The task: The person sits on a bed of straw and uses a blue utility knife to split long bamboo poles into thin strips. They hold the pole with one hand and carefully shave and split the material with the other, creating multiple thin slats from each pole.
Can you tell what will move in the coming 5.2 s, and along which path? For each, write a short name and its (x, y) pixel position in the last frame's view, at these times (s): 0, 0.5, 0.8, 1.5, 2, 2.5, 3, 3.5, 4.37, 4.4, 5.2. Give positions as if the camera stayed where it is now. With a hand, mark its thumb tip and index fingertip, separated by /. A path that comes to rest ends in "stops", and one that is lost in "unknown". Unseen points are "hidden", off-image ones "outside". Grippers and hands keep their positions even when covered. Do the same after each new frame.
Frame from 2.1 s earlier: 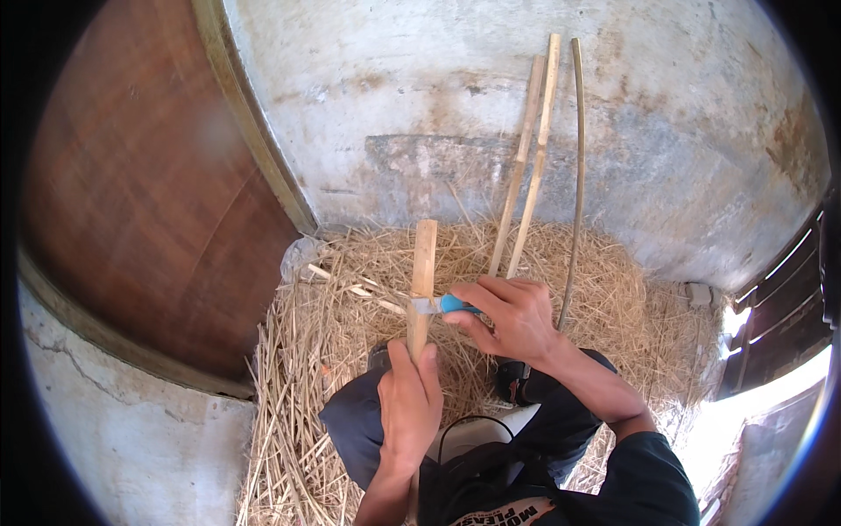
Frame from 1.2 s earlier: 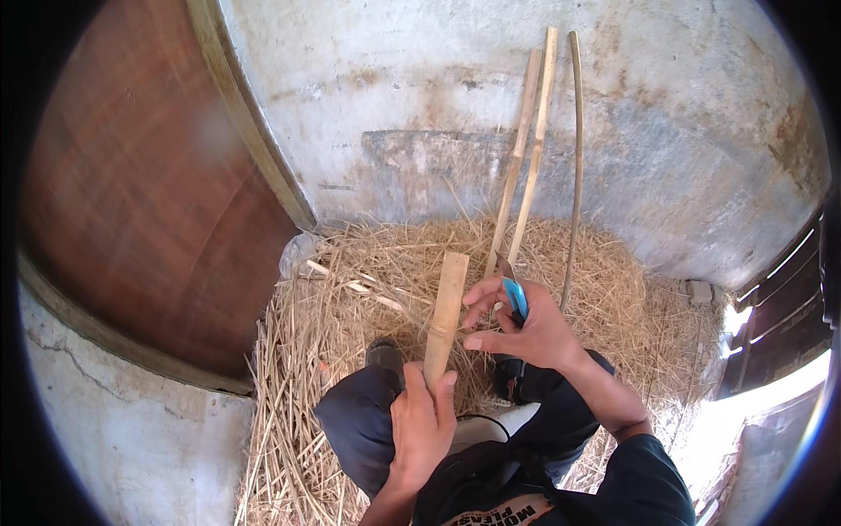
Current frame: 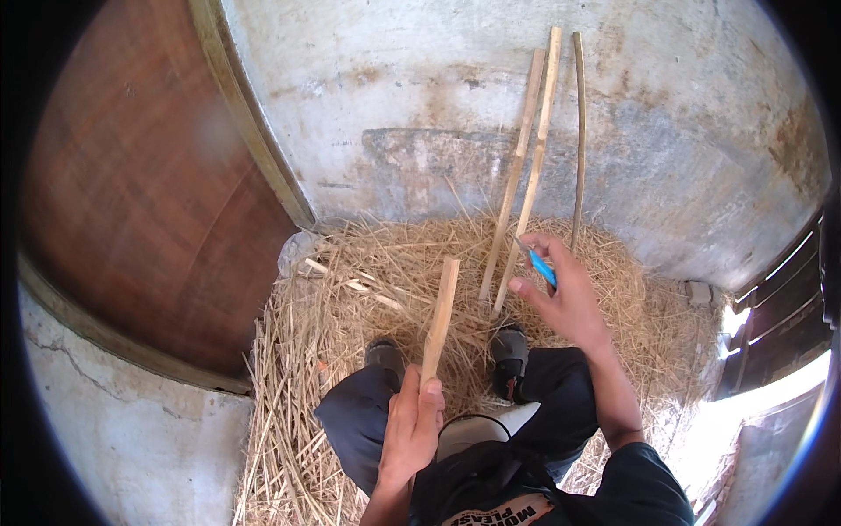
split bamboo strip: (432, 358) (437, 360) (438, 357) (434, 362) (440, 381) (423, 376) (438, 376) (446, 374) (444, 372) (444, 372) (454, 377)
blue utility knife: (541, 268) (473, 355) (470, 353) (467, 345) (519, 270) (526, 329) (545, 300) (481, 379) (473, 371) (473, 371) (488, 385)
left hand: (430, 378)/(434, 391) (442, 383)/(434, 385) (444, 382)/(434, 386) (441, 384)/(429, 390) (444, 405)/(438, 410) (427, 400)/(422, 399) (443, 401)/(433, 402) (449, 402)/(438, 403) (448, 398)/(435, 398) (448, 398)/(436, 398) (457, 405)/(442, 401)
right hand: (520, 280)/(529, 241) (467, 372)/(467, 340) (462, 368)/(465, 337) (460, 359)/(462, 328) (513, 280)/(518, 264) (503, 339)/(505, 314) (499, 317)/(510, 293) (473, 394)/(475, 359) (465, 387)/(469, 354) (467, 383)/(472, 351) (477, 400)/(480, 369)

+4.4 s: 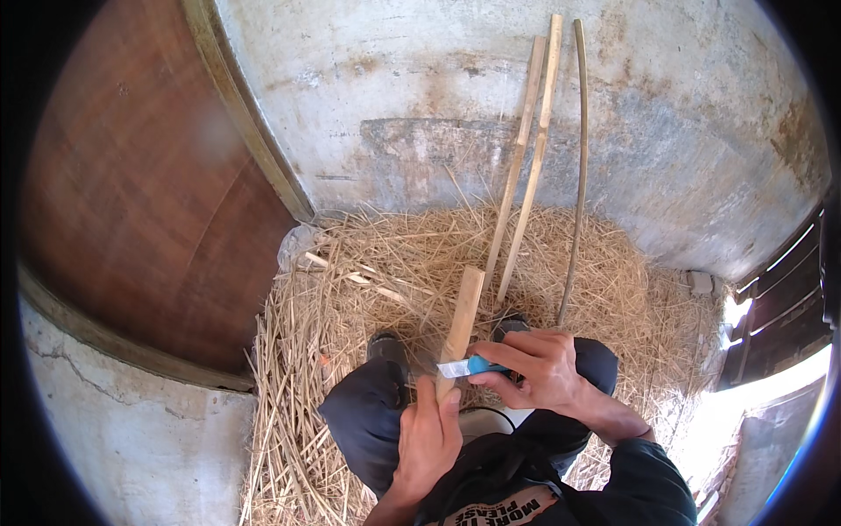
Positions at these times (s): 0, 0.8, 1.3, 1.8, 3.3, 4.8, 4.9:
blue utility knife: (480, 364) (495, 379) (488, 378) (494, 367) (510, 325) (483, 375) (481, 372)
right hand: (474, 377)/(478, 344) (484, 394)/(486, 362) (478, 394)/(484, 359) (482, 384)/(490, 349) (500, 341)/(509, 307) (476, 390)/(482, 356) (475, 388)/(482, 354)

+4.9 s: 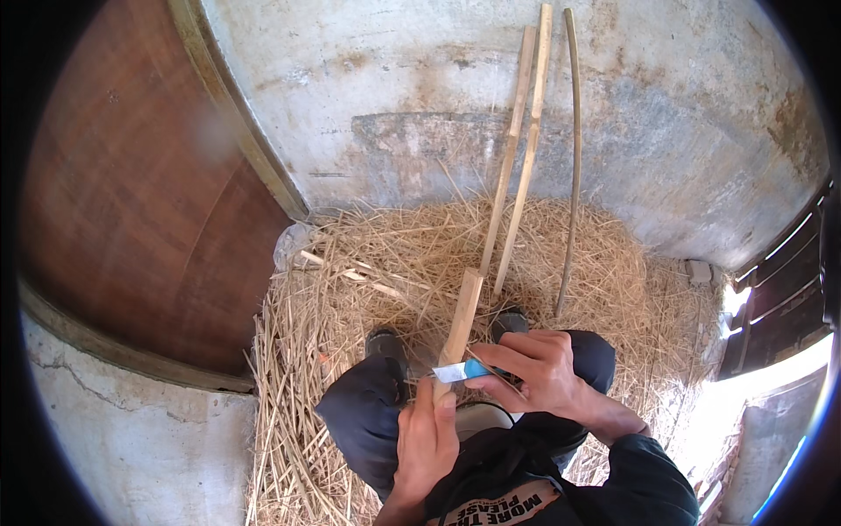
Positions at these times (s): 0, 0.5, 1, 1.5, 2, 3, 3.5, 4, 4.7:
blue utility knife: (476, 368) (478, 355) (568, 300) (487, 371) (477, 365) (511, 353) (497, 373) (488, 367) (488, 362)
left hand: (450, 394)/(443, 384) (450, 390)/(438, 384) (445, 402)/(446, 401) (447, 399)/(451, 389) (456, 391)/(441, 391) (455, 397)/(455, 408) (433, 392)/(449, 422) (438, 396)/(454, 422) (437, 401)/(452, 428)
right hand: (470, 385)/(475, 351) (475, 365)/(482, 333) (543, 304)/(548, 286) (477, 390)/(480, 355) (470, 381)/(478, 350) (497, 365)/(502, 338) (484, 389)/(491, 358) (476, 383)/(486, 348) (474, 375)/(488, 345)

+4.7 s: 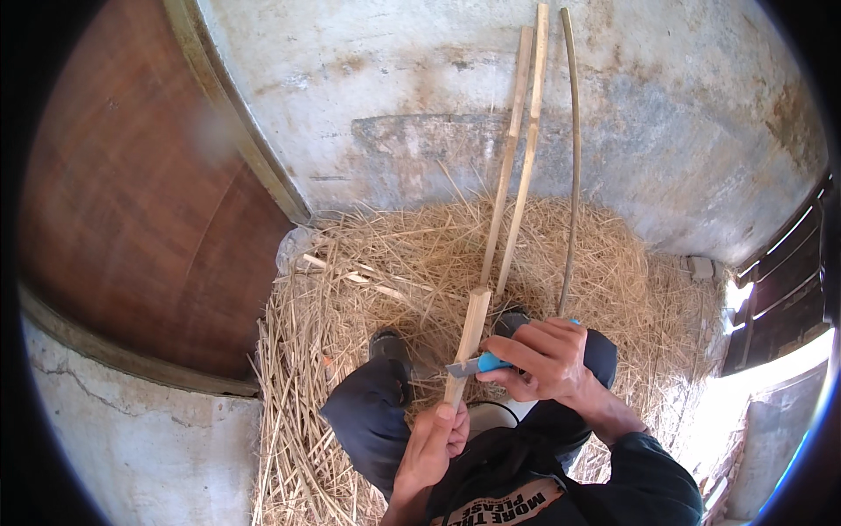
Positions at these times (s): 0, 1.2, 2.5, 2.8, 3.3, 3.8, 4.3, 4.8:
split bamboo strip: (456, 381) (449, 386) (422, 380) (420, 381) (438, 383) (446, 375) (451, 376) (452, 404)
blue utility knife: (491, 362) (500, 323) (517, 333) (518, 329) (486, 374) (472, 377) (477, 376) (613, 258)
left hand: (441, 401)/(457, 428) (447, 412)/(456, 434) (412, 396)/(428, 420) (409, 397)/(425, 422) (427, 402)/(440, 427) (442, 405)/(450, 404) (447, 407)/(455, 398) (445, 430)/(458, 442)
right hand: (478, 374)/(491, 345) (513, 323)/(524, 301) (506, 347)/(498, 310) (510, 343)/(504, 302) (475, 392)/(477, 357) (466, 394)/(469, 356) (467, 391)/(476, 357) (591, 254)/(595, 246)

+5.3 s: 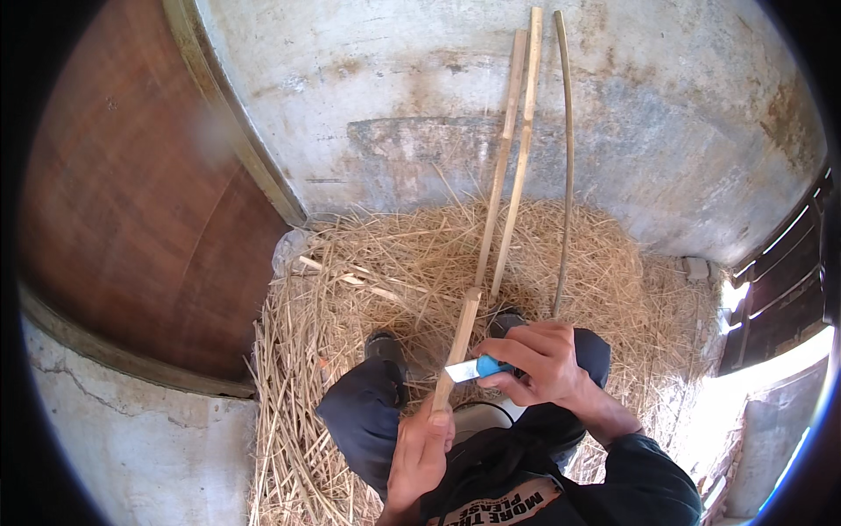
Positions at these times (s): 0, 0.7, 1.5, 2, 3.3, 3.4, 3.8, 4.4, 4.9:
blue utility knife: (489, 366) (486, 346) (485, 366) (480, 368) (502, 359) (489, 369) (478, 375) (505, 331) (527, 318)
left hand: (440, 411)/(451, 421) (445, 410)/(445, 412) (433, 406)/(461, 426) (439, 409)/(452, 417) (430, 407)/(452, 424) (435, 406)/(454, 421) (443, 405)/(448, 400) (444, 408)/(448, 411) (431, 407)/(434, 412)
right hand: (476, 383)/(483, 349) (473, 362)/(483, 329) (473, 382)/(481, 349) (469, 383)/(480, 351) (484, 373)/(494, 343) (477, 383)/(485, 351) (470, 389)/(475, 355) (486, 350)/(499, 318) (507, 327)/(516, 307)

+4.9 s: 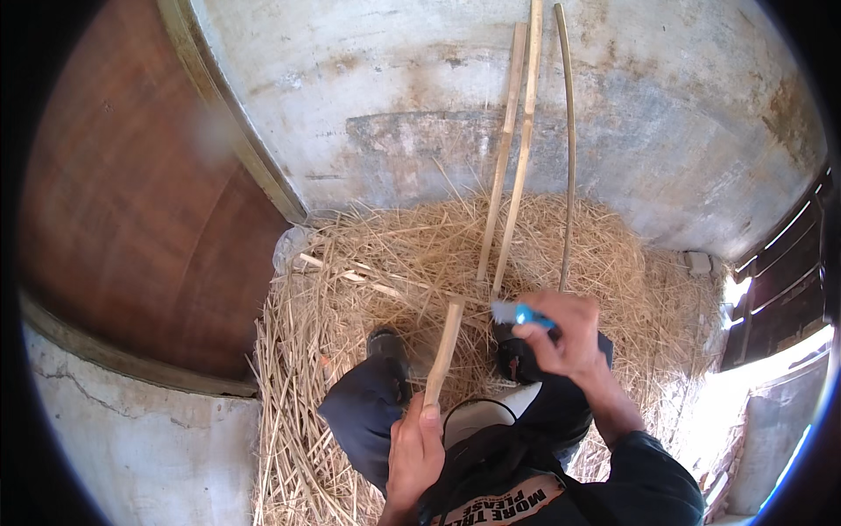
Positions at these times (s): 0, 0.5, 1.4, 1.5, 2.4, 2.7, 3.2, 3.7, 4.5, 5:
split bamboo strip: (434, 387) (445, 373) (441, 368) (441, 368) (172, 417) (209, 404) (414, 396) (445, 380) (438, 369) (436, 370)
blue utility knife: (530, 316) (477, 365) (476, 358) (475, 358) (546, 239) (543, 265) (500, 289) (507, 276) (476, 354) (472, 356)
left hand: (433, 407)/(436, 411) (447, 399)/(435, 399) (451, 389)/(435, 392) (450, 390)/(435, 393) (163, 424)/(204, 416) (179, 414)/(248, 434) (397, 399)/(438, 417) (439, 382)/(462, 394) (439, 384)/(448, 392) (438, 386)/(446, 392)
right hand: (510, 325)/(518, 305) (469, 380)/(476, 348) (468, 375)/(475, 344) (467, 374)/(475, 343) (535, 246)/(536, 235) (526, 276)/(527, 256) (465, 318)/(448, 279) (463, 314)/(454, 285) (470, 374)/(471, 341) (463, 374)/(468, 342)

